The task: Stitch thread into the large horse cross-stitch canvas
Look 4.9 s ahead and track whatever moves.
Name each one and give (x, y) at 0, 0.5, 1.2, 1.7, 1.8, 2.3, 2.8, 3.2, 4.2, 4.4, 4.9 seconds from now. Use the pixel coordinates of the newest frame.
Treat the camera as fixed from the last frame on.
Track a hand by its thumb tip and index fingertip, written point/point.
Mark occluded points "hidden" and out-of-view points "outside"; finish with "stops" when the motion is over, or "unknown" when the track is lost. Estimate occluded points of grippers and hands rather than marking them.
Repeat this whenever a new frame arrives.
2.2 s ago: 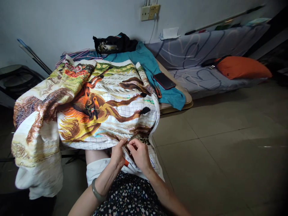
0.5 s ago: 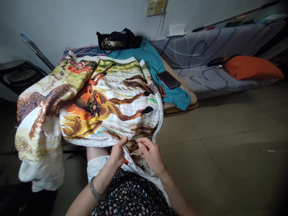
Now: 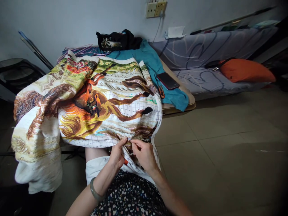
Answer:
needle with pale thread: (130, 142) (129, 141) (129, 141) (128, 138) (164, 132) (154, 136) (129, 140) (130, 140) (129, 142) stops
right hand: (133, 143)/(129, 142) (132, 142)/(130, 143) (132, 141)/(130, 142) (131, 137)/(129, 138) (172, 132)/(168, 132) (157, 137)/(156, 138) (134, 142)/(129, 140) (134, 142)/(129, 141) (131, 143)/(130, 145) stops

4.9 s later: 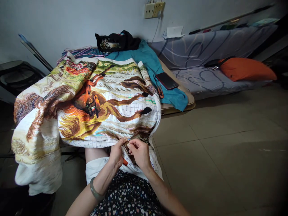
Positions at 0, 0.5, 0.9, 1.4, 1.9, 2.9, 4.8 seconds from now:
needle with pale thread: (127, 143) (127, 143) (127, 143) (127, 138) (243, 124) (129, 142) hidden
right hand: (129, 144)/(128, 145) (129, 143)/(128, 146) (129, 143)/(128, 145) (129, 136)/(128, 137) (213, 130)/(212, 142) (131, 143)/(129, 144) unknown

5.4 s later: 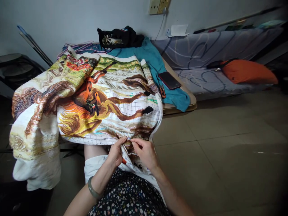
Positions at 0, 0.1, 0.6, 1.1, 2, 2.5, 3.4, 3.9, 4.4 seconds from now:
needle with pale thread: (130, 140) (129, 140) (129, 142) (129, 141) (128, 142) (128, 141) (129, 138) (129, 137) (242, 129)
right hand: (134, 142)/(130, 140) (133, 142)/(129, 141) (130, 143)/(129, 144) (131, 144)/(129, 143) (129, 143)/(129, 144) (130, 141)/(129, 144) (130, 139)/(131, 136) (132, 135)/(131, 136) (210, 131)/(210, 137)

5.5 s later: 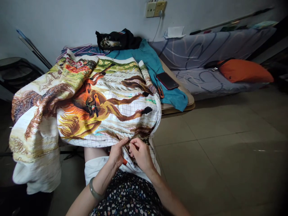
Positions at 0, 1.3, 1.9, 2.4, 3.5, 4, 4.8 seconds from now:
right hand: (130, 143)/(130, 145) (132, 143)/(129, 142) (132, 143)/(129, 142) (129, 143)/(129, 145) (132, 142)/(128, 145) (130, 142)/(129, 143) (132, 137)/(133, 141)

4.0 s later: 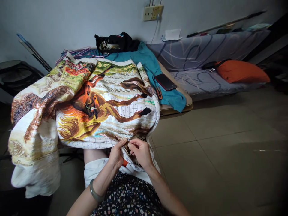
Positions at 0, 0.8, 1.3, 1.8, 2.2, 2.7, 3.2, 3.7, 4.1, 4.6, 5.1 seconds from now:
needle with pale thread: (128, 142) (132, 139) (130, 138) (217, 132) (130, 142) (130, 141) (129, 144) (128, 144) (128, 144) (137, 137) (179, 135)
right hand: (129, 144)/(128, 145) (132, 138)/(132, 142) (134, 134)/(133, 136) (188, 132)/(189, 137) (134, 145)/(130, 143) (133, 143)/(129, 142) (130, 145)/(129, 146) (130, 144)/(128, 146) (129, 144)/(129, 146) (142, 132)/(141, 134) (183, 137)/(184, 139)

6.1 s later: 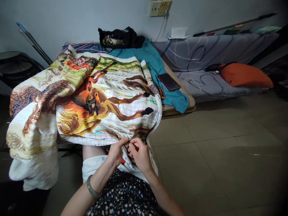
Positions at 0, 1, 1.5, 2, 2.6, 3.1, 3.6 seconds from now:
needle with pale thread: (129, 142) (129, 143) (129, 138) (259, 143) (130, 141) (130, 141) (128, 143)
right hand: (131, 144)/(130, 144) (130, 143)/(129, 145) (129, 138)/(128, 138) (280, 146)/(264, 155) (134, 144)/(130, 142) (132, 143)/(129, 142) (129, 144)/(129, 146)

